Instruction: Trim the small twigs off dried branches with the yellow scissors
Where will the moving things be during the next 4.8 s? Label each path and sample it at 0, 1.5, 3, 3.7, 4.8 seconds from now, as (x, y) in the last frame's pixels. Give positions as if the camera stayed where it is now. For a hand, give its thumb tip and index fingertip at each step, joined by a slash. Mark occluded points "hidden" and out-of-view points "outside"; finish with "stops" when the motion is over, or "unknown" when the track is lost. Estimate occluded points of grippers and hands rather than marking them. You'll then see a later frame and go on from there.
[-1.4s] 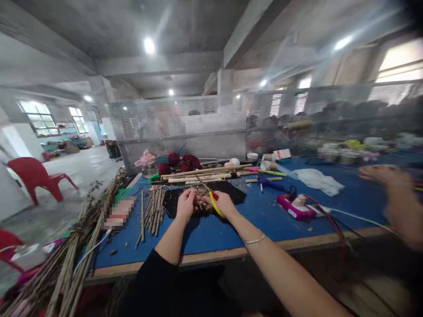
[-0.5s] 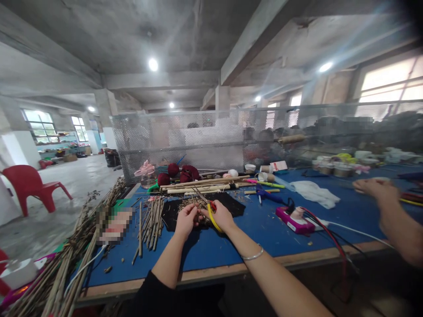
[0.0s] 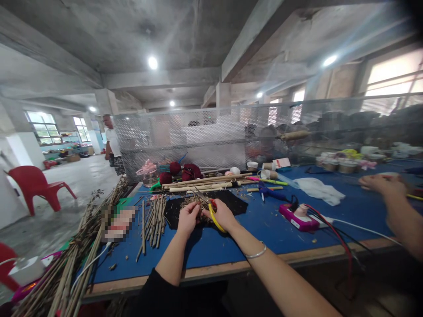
left hand: (201, 205)/(200, 202) (203, 209)/(204, 205) (199, 206)/(201, 202) (204, 209)/(206, 210) (202, 208)/(202, 206)

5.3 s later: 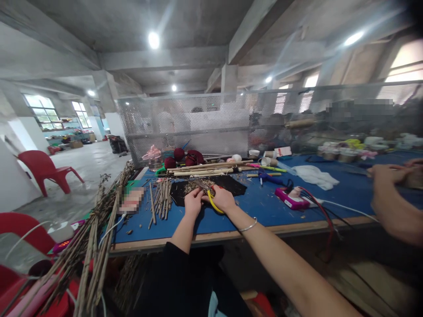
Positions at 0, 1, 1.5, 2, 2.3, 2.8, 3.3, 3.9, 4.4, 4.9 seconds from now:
right hand: (203, 197)/(213, 192) (203, 199)/(212, 191) (204, 198)/(212, 193) (203, 199)/(212, 191) (203, 199)/(211, 191) (203, 199)/(212, 194) (202, 200)/(212, 193) (203, 199)/(212, 192) (202, 199)/(211, 196) (205, 189)/(213, 189)

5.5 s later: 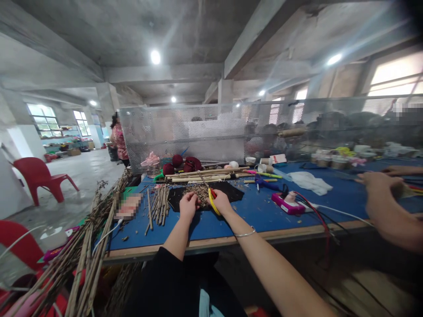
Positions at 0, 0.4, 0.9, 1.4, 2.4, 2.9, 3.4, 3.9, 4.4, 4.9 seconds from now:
yellow-handled scissors: (210, 194) (208, 196) (205, 199) stops
right hand: (207, 199)/(210, 195) (204, 200)/(209, 195) (200, 206)/(206, 195) stops

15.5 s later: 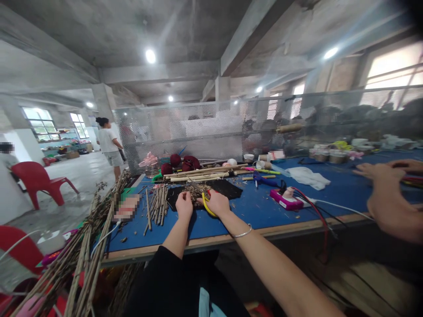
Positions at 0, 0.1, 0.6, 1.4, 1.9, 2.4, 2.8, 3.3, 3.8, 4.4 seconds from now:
yellow-handled scissors: (204, 196) (205, 195) (204, 193) (206, 193) (201, 199) (206, 197) (209, 194) (208, 194) (208, 193) (211, 190)
thin dried branch: hidden hidden (157, 189) (186, 188) (182, 192) (182, 193) (183, 193) stops
left hand: (189, 193)/(190, 194) (189, 193)/(188, 192) (159, 200)/(157, 198) (192, 189)/(190, 188) (195, 193)/(191, 193) (191, 191)/(189, 192) (194, 192)/(191, 191) (191, 190)/(191, 190) (202, 198)/(203, 197) (197, 196)/(199, 198)

